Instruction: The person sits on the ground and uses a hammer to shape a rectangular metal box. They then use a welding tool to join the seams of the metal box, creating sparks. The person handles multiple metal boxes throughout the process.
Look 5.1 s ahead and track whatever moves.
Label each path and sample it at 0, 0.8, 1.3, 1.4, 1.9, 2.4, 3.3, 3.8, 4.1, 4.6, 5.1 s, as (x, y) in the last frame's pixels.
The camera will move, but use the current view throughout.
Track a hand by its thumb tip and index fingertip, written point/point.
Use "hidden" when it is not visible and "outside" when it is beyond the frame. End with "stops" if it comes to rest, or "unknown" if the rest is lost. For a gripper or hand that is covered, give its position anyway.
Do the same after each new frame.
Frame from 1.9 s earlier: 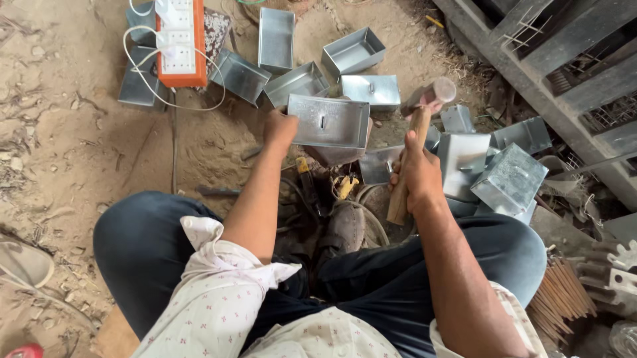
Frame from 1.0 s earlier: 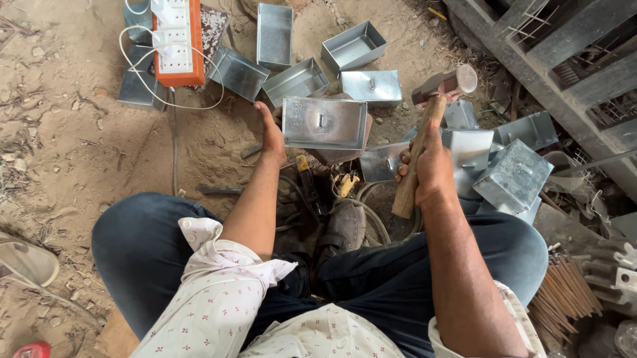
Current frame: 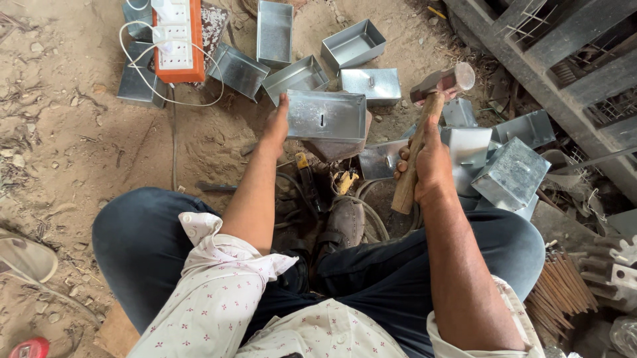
rectangular galvanized metal box: (325, 116) (335, 110) (332, 114) (336, 114) (336, 119) (337, 106) (312, 27) (341, 63) (327, 77) (361, 85) (355, 90)
wooden-handled hammer: (424, 127) (423, 125) (372, 127) (375, 118) (367, 121) (374, 106) (347, 189) (350, 176) (362, 166) (336, 158) (345, 141)
left hand: (282, 95)/(287, 103) (298, 143)/(298, 130) (322, 139)/(301, 105) (320, 144)/(302, 110) (319, 143)/(308, 106) (320, 137)/(298, 101) (295, 69)/(273, 44) (309, 94)/(291, 58) (298, 96)/(294, 71) (311, 93)/(304, 101) (282, 81)/(262, 35)
right hand: (436, 118)/(411, 140) (428, 116)/(404, 142) (377, 128)/(372, 154) (382, 124)/(375, 150) (374, 118)/(372, 145) (380, 106)/(368, 132) (343, 183)/(342, 192) (347, 173)/(343, 178) (349, 177)/(356, 178) (349, 156)/(355, 143) (401, 81)/(394, 81)

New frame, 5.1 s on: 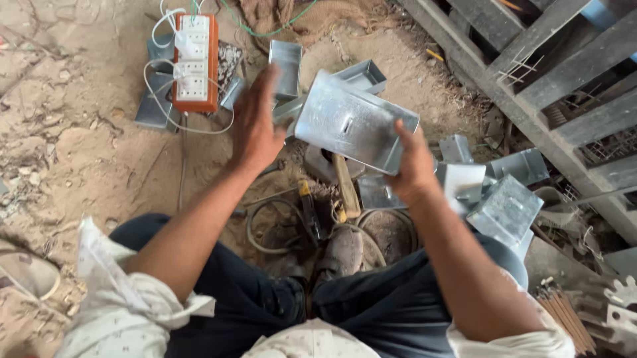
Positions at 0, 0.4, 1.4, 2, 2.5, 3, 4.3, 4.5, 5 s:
rectangular galvanized metal box: (355, 123) (325, 117) (341, 137) (338, 137) (343, 135) (341, 134) (339, 131) stops
left hand: (289, 114)/(273, 75) (301, 125)/(301, 104) (293, 122)/(313, 126) (306, 123)/(303, 111) (303, 120)/(314, 123) (302, 122)/(313, 125) (307, 122)/(311, 108) stops
right hand: (398, 117)/(392, 117) (357, 151)/(353, 134) (404, 132)/(360, 121) (398, 128)/(358, 122) (379, 126)/(349, 134) (375, 128)/(347, 136) (377, 133)/(353, 136) (376, 131)/(352, 134) (374, 130)/(356, 127)

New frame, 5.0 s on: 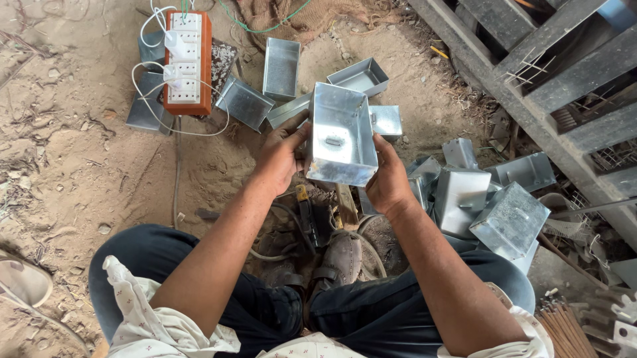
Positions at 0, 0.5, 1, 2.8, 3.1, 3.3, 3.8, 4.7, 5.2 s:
rectangular galvanized metal box: (341, 134) (348, 132) (346, 134) (373, 156) hidden hidden hidden (372, 144) (370, 152)
left hand: (307, 126)/(313, 113) (313, 133)/(315, 107) (317, 135)/(312, 106) (347, 149)/(349, 127) unknown
right hand: (379, 137)/(361, 132) (388, 138)/(374, 117) (397, 130)/(377, 115) (385, 133)/(368, 118) (379, 143)/(380, 125) unknown

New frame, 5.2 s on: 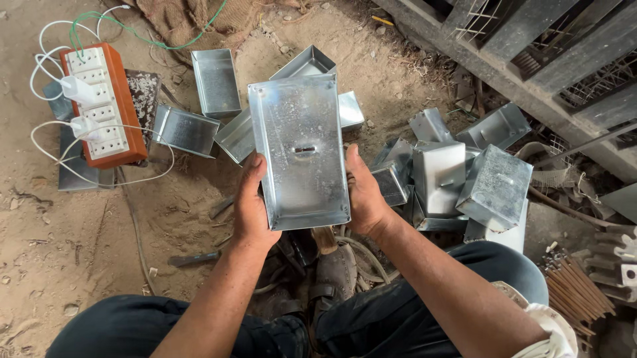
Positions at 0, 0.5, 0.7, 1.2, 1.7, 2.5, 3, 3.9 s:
rectangular galvanized metal box: (300, 152) (324, 143) (421, 111) (524, 177) (499, 174) (509, 206) stops
left hand: (257, 162)/(278, 143) (263, 151)/(276, 130) (257, 149)/(275, 129) (250, 142)/(264, 129) (226, 143)/(237, 135) (201, 158)/(214, 145) stops
right hand: (359, 146)/(309, 156) (373, 155)/(316, 148) (416, 158)/(419, 95) (518, 206)/(558, 145) (498, 189)/(528, 146) (363, 172)/(360, 135) (359, 177)/(355, 142) (358, 178)/(354, 146)

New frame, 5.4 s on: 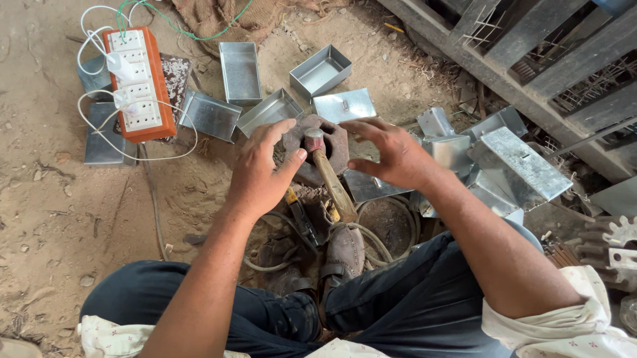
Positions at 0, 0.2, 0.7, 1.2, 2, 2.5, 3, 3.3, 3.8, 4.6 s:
left hand: (302, 151)/(291, 120) (307, 152)/(293, 119) (340, 165)/(322, 147) (344, 171)/(329, 150) (326, 158)/(322, 143) (340, 179)/(341, 178) (341, 186)/(342, 186) (344, 191)/(343, 180) (344, 192)/(343, 174) (319, 159)/(312, 130)
right hand: (347, 170)/(341, 121) (335, 183)/(324, 123) (320, 213)/(313, 176) (320, 223)/(307, 180) (329, 223)/(314, 185) (361, 241)/(311, 197) (367, 237)/(306, 180) (370, 231)/(306, 174) (376, 228)/(305, 168) (335, 199)/(327, 139)

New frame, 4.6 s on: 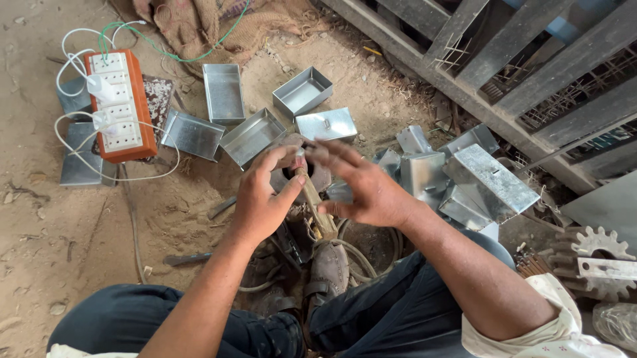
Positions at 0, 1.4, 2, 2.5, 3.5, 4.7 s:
left hand: (300, 177)/(292, 150) (318, 194)/(323, 180) (313, 205)/(315, 200) (315, 200)/(323, 201) (272, 177)/(267, 166) (324, 210)/(300, 163)
right hand: (317, 216)/(306, 158) (315, 266)/(302, 238) (310, 277)/(287, 251) (310, 281)/(291, 256) (321, 229)/(310, 204) (330, 226)/(310, 153)

